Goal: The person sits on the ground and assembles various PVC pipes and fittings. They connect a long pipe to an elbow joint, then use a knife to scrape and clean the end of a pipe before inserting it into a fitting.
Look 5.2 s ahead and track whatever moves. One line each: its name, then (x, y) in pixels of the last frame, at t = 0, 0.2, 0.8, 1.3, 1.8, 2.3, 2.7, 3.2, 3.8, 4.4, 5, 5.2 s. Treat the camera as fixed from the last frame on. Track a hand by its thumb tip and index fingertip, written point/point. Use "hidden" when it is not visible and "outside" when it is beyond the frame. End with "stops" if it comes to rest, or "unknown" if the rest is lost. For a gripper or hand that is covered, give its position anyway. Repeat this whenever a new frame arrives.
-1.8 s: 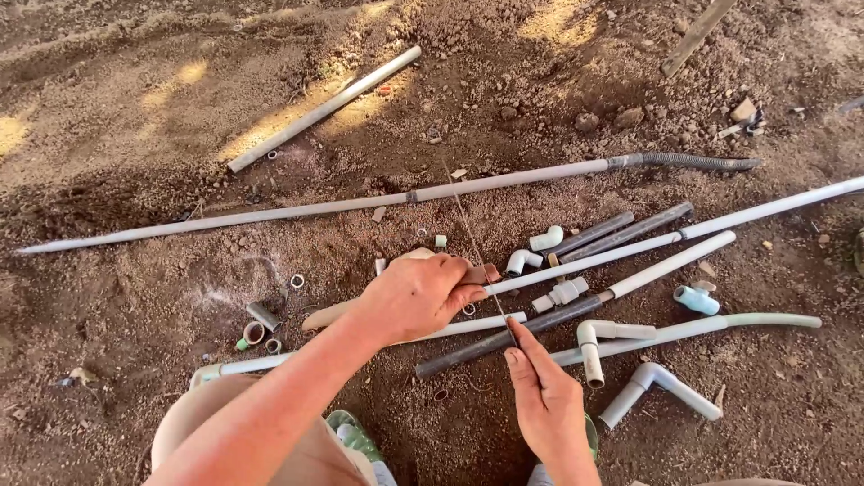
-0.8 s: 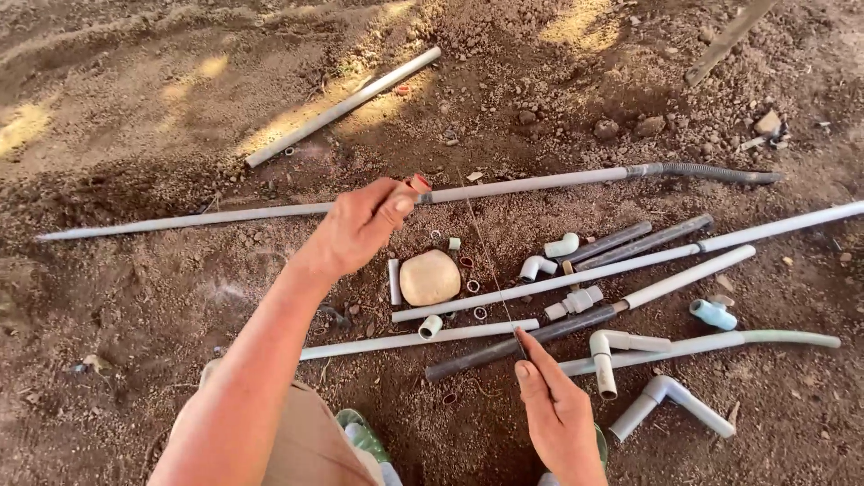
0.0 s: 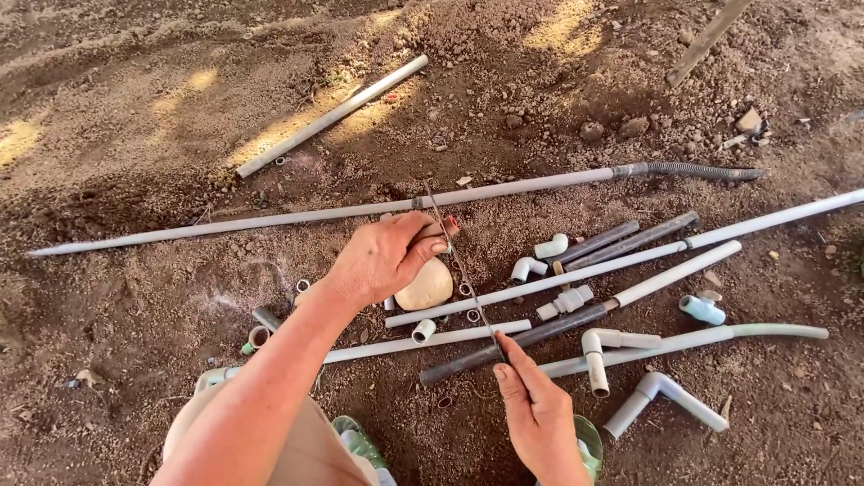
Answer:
hacksaw blade with black handle: (473, 294) (474, 288) (487, 293) (468, 303) (481, 297) (502, 292) (483, 298) (482, 302) (480, 292) (470, 296) (484, 292) (477, 296)
short reddish-brown pipe: (378, 259) (379, 265) (405, 307) (381, 265) (389, 270) (424, 327) (393, 306) (358, 220) (373, 255) (371, 263) (396, 288) (384, 280)
left hand: (444, 242)/(433, 235) (452, 245)/(426, 252) (483, 285)/(449, 295) (428, 246)/(416, 256) (449, 250)/(429, 255) (499, 321)/(469, 319) (473, 285)/(450, 282) (388, 181)/(407, 196) (428, 242)/(418, 252) (439, 240)/(416, 238) (474, 268)/(442, 279) (455, 250)/(428, 262)
right hand: (497, 376)/(497, 336) (502, 373)/(502, 336) (497, 363)/(505, 326) (494, 368)/(487, 335) (507, 373)/(502, 337) (518, 365)/(519, 333) (494, 367)/(499, 333) (497, 368)/(503, 334) (503, 369)/(501, 331) (495, 373)/(495, 336) (495, 364)/(502, 328) (491, 366)/(493, 332)

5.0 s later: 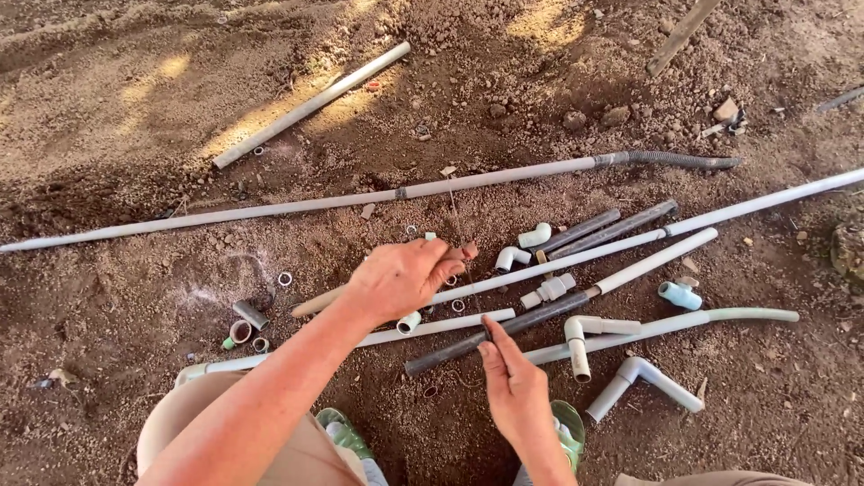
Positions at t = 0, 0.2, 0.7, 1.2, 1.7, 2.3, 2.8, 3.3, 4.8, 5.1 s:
hacksaw blade with black handle: (471, 283) (464, 287) (475, 287) (470, 281) (469, 286) (467, 292) (450, 300) (465, 292) (484, 284) (472, 288)
short reddish-brown pipe: (383, 281) (371, 273) (347, 231) (368, 247) (377, 272) (382, 294) (364, 250) (372, 267) (402, 306) (382, 301)
left hand: (461, 260)/(430, 271) (442, 242)/(415, 254) (387, 193)/(384, 225) (419, 221)/(406, 233) (446, 246)/(416, 260) (453, 262)/(428, 274) (412, 228)/(400, 234) (409, 205)/(419, 241) (480, 303)/(449, 296) (462, 275)/(433, 276)
right hand: (483, 354)/(489, 318) (480, 356)/(481, 322) (492, 360)/(493, 327) (496, 350)/(494, 320) (490, 355)/(489, 322) (478, 360)/(480, 326) (471, 364)/(470, 334) (494, 353)/(476, 333) (499, 350)/(498, 321) (482, 358)/(485, 332)

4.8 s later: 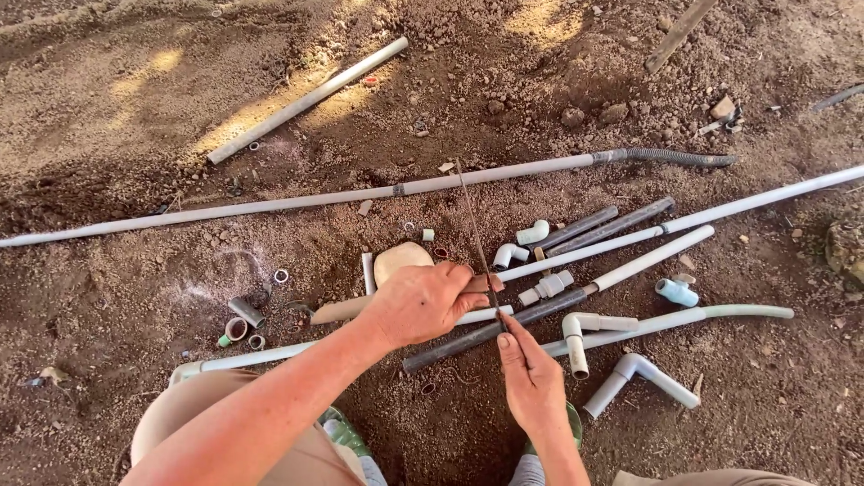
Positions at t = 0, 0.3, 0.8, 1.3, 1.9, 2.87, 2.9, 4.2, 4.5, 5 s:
hacksaw blade with black handle: (487, 277) (476, 281) (468, 292) (463, 291) (473, 280) (458, 289) (459, 289) (463, 299) (476, 293) (539, 265)
short reddish-brown pipe: (405, 298) (385, 292) (381, 289) (383, 279) (393, 310) (370, 246) (370, 245) (375, 270) (367, 217) (400, 326)
left hand: (484, 296)/(453, 288) (466, 267)/(437, 268) (453, 255)/(421, 256) (434, 255)/(425, 269) (467, 289)/(439, 296) (419, 229)/(403, 236) (420, 227)/(408, 235) (405, 265)/(422, 240) (405, 195)/(412, 192) (480, 331)/(453, 321)
right hand: (501, 343)/(501, 315) (484, 351)/(488, 325) (479, 355)/(482, 327) (487, 348)/(471, 334) (484, 344)/(487, 320) (480, 355)/(473, 335) (480, 354)/(470, 336) (471, 357)/(475, 332) (494, 348)/(495, 326) (490, 338)/(508, 307)

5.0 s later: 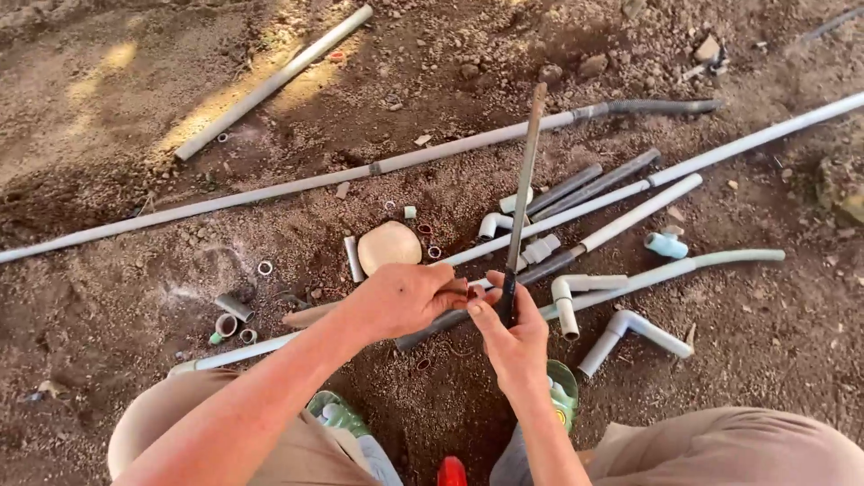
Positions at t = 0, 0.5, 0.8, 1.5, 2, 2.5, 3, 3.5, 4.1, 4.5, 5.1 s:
hacksaw blade with black handle: (518, 229) (521, 250) (507, 252) (454, 260) (457, 256) (474, 258) (484, 264) (500, 258) (475, 262) (486, 266) (505, 244)
short reddish-brown pipe: (381, 304) (409, 309) (399, 314) (383, 345) (382, 348) (413, 364) (425, 373) (419, 373) (402, 330) (403, 331) (403, 290)
left hand: (462, 302)/(434, 295) (490, 297)/(472, 302) (424, 222)/(443, 239) (460, 265)/(473, 280) (461, 273)/(460, 296) (463, 278)/(463, 279) (475, 285)/(473, 277) (481, 289)/(473, 281) (469, 299)/(468, 281) (470, 302)/(474, 290) (470, 269)/(468, 255)
right hand: (474, 309)/(490, 276) (503, 293)/(488, 301) (507, 298)/(484, 285) (480, 324)/(481, 269) (479, 329)/(479, 270) (489, 315)/(488, 275) (503, 299)/(501, 286) (516, 299)/(492, 279) (495, 318)/(487, 272) (504, 316)/(499, 276) (520, 307)/(510, 266)

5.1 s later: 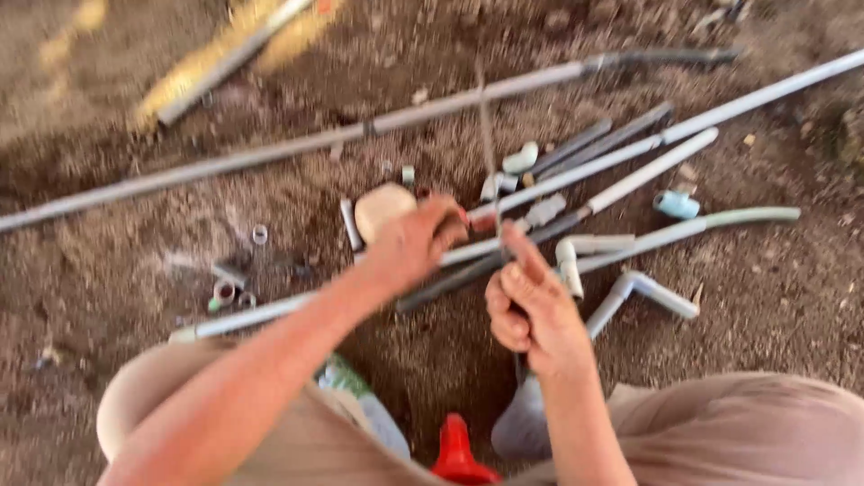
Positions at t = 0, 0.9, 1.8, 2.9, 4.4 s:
hacksaw blade with black handle: (495, 203) (507, 260) (477, 251) (402, 259) (378, 228)
short reddish-brown pipe: (391, 257) (365, 348) (251, 210) (346, 247) (349, 257)
left hand: (460, 231)/(457, 217) (516, 337)/(510, 291) (337, 173)/(312, 165) (370, 224)/(362, 228) (370, 234)/(362, 231)
right hand: (512, 267)/(502, 226) (487, 273)/(490, 283) (471, 294)/(472, 284) (415, 284)/(411, 271) (393, 250)/(391, 239)

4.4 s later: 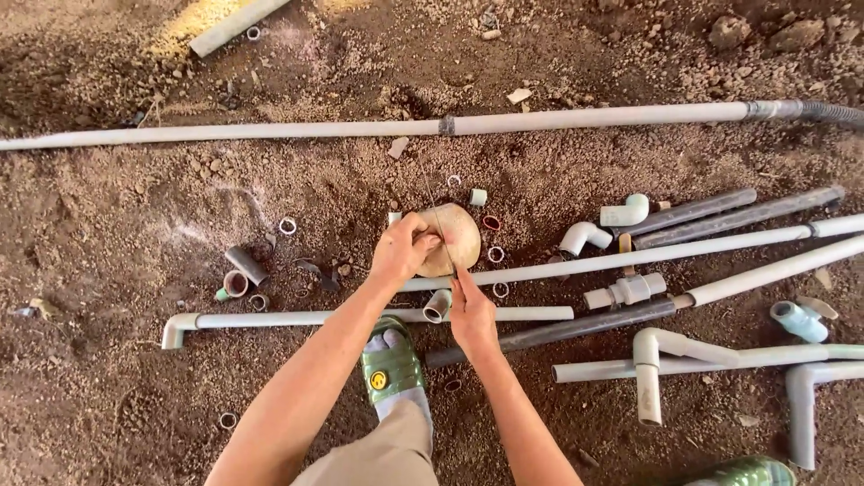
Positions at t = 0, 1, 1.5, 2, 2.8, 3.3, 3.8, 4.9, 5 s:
hacksaw blade with black handle: (447, 248) (565, 287) (540, 289) (525, 300) (514, 303) (517, 305) (523, 316) (542, 341) (542, 341)
short reddish-brown pipe: (402, 252) (401, 257) (414, 290) (392, 291) stops
small pale PVC elbow: (437, 305) (437, 305) (437, 305) (431, 332) (460, 350) stops
long white PVC pipe with dark joint: (709, 246) (709, 246) (709, 246) (709, 246) (709, 246) (709, 246) (709, 246) (739, 267) (747, 263)
left hand: (434, 241)/(426, 231) (434, 242)/(425, 242) (448, 259)/(447, 260) (443, 341)/(432, 315) (449, 356)/(439, 331) (444, 365)/(437, 365) (443, 364)/(439, 361) (434, 359)/(431, 354) (428, 362)/(425, 357)
right hand: (458, 287)/(459, 263) (541, 340)/(548, 318) (529, 343)/(535, 323) (517, 346)/(522, 340) (508, 343)/(513, 341) (516, 351)/(524, 343) (541, 370)/(554, 352) (621, 298)/(610, 279) (654, 314)/(618, 273)

